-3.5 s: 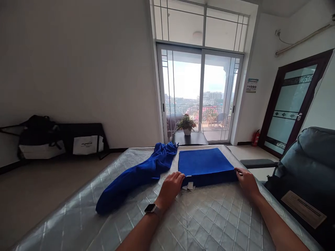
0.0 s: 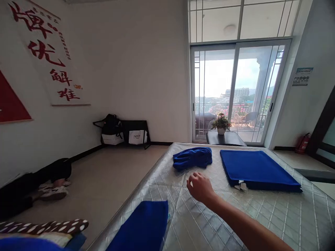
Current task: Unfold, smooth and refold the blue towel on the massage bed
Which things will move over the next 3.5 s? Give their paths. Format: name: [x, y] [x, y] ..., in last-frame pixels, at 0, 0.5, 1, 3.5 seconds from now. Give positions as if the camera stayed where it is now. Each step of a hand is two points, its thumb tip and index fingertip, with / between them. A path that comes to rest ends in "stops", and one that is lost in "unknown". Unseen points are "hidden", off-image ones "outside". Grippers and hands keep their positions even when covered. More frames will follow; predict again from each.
right hand: [188, 181]/[189, 183] [157, 227]/[165, 225] outside/[190, 243] outside

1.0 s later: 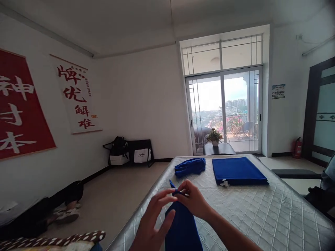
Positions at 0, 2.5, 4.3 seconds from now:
blue towel with white tag: [182, 224] [212, 194] [208, 235]
right hand: [174, 195]/[179, 194] [304, 169]/[304, 170] [268, 242]/[262, 239]

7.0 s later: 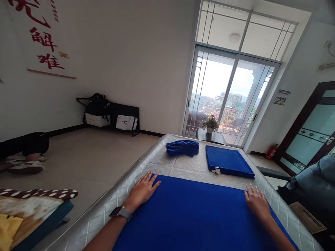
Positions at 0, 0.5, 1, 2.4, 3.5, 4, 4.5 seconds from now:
right hand: [245, 194]/[246, 187] [166, 192]/[168, 181] [167, 192]/[170, 181] [258, 202]/[257, 195] [168, 193]/[170, 182] [173, 190]/[178, 179] [189, 189]/[194, 180]

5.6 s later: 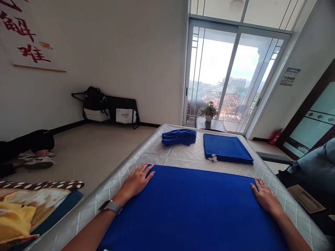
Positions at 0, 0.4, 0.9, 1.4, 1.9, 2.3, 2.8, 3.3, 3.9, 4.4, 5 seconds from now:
right hand: [253, 187]/[253, 180] [254, 188]/[254, 180] [170, 197]/[177, 181] [112, 220]/[136, 193] outside/[113, 219] [117, 231]/[131, 206] [168, 224]/[178, 198] [273, 225]/[272, 209] [212, 206]/[214, 191] [171, 181]/[174, 171] [229, 184]/[228, 175]

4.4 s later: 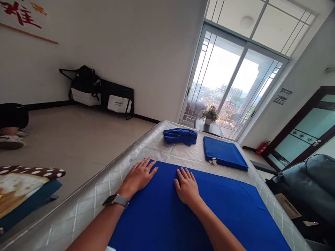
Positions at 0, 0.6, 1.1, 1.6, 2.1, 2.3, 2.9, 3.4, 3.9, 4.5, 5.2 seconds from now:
right hand: [176, 180]/[178, 170] [229, 188]/[227, 179] [249, 191]/[249, 185] [243, 189]/[240, 184] [163, 178]/[164, 168] [158, 176]/[162, 165] [167, 178]/[169, 167] [230, 190]/[229, 180] [250, 193]/[249, 186] [251, 194]/[249, 186] [170, 178]/[172, 167]

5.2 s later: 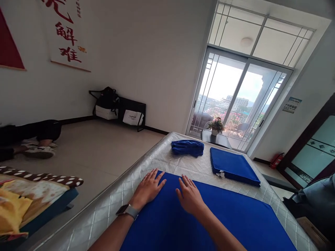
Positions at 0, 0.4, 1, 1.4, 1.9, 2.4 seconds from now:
right hand: [177, 190]/[179, 179] [168, 189]/[172, 177] [171, 189]/[176, 177] [187, 190]/[191, 180] [244, 202]/[244, 194] [259, 206]/[261, 199]

